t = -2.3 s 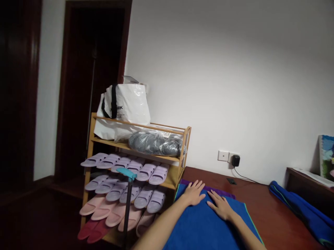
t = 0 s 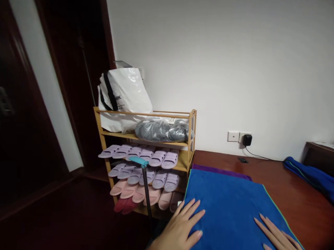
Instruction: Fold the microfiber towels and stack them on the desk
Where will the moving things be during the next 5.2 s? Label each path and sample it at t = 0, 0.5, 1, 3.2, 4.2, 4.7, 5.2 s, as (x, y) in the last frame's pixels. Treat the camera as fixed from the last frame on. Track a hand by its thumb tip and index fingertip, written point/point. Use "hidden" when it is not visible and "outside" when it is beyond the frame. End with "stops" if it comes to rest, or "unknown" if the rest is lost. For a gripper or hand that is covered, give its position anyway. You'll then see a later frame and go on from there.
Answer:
blue towel with green trim: (230, 212) (232, 207) (226, 178) (224, 170) stops
blue towel with green trim: (311, 177) (311, 177) (311, 177) outside (322, 186) (303, 182) hidden
purple towel: (222, 172) (220, 171) (217, 154) stops
left hand: (200, 236)/(207, 212) (218, 215)/(218, 195) (217, 184)/(217, 175) (212, 189)/(210, 177) (211, 189)/(210, 177) (210, 190)/(210, 177) (219, 195)/(219, 182)

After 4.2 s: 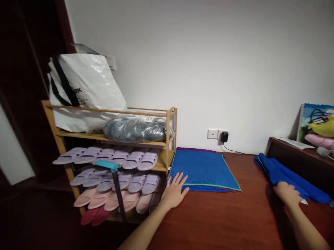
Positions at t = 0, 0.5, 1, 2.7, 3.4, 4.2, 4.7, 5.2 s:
blue towel with green trim: (277, 175) (263, 174) hidden (203, 243) (220, 243) (227, 227) (221, 248) (231, 248)
left hand: (188, 189)/(188, 177) (187, 189)/(188, 177) (194, 194)/(195, 181) outside outside/(202, 224) outside/(199, 227) outside outside/(210, 238)
right hand: (275, 183)/(283, 185) (266, 187)/(261, 175) unknown

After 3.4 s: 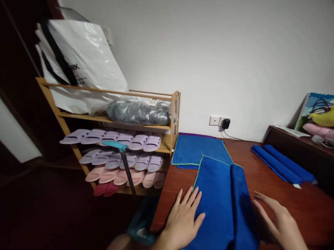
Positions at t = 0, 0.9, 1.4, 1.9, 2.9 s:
blue towel with green trim: (222, 203) (227, 193) (220, 206) (227, 205) (223, 212)
left hand: (205, 214)/(204, 192) (203, 216)/(201, 194) (193, 236)/(188, 222) (212, 224)/(211, 202) (188, 229)/(192, 207)
right hand: (255, 207)/(252, 198) (245, 222)/(245, 203) (254, 226)/(250, 210) (236, 230)/(236, 208) (296, 221)/(285, 205)

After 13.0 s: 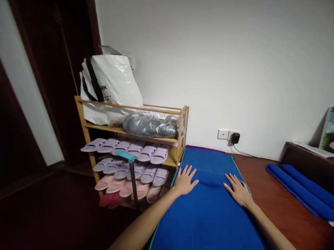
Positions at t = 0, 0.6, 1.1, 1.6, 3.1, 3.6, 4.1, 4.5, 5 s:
blue towel with green trim: (209, 163) (211, 169) (215, 186) (215, 198) (215, 198) (215, 198) (215, 198) (215, 198) (253, 194)
blue towel with green trim: (209, 219) (210, 231) outside outside outside (238, 226) (212, 200) (212, 201) (213, 210)
purple towel: (206, 149) (208, 152) (211, 161) (211, 166) stops
left hand: (199, 180)/(197, 169) (199, 185)/(197, 173) (197, 215)/(196, 194) (178, 215)/(181, 201) (111, 221)/(106, 222) (169, 144)/(164, 147) (187, 154)/(186, 156) (202, 174)/(200, 167) (202, 177)/(200, 169)

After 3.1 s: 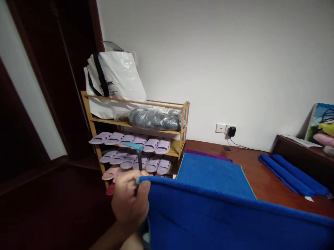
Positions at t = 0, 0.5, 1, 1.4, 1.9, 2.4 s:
blue towel with green trim: (213, 172) (213, 172) (213, 172) (213, 172) (242, 168) (248, 180)
blue towel with green trim: (230, 224) (230, 188) (210, 182) (210, 184) (211, 190) (214, 202)
left hand: (143, 177)/(139, 178) (178, 130)/(173, 133) (188, 144)/(187, 146) (201, 162)/(200, 157) (202, 164)/(199, 158) (203, 171)/(200, 164)

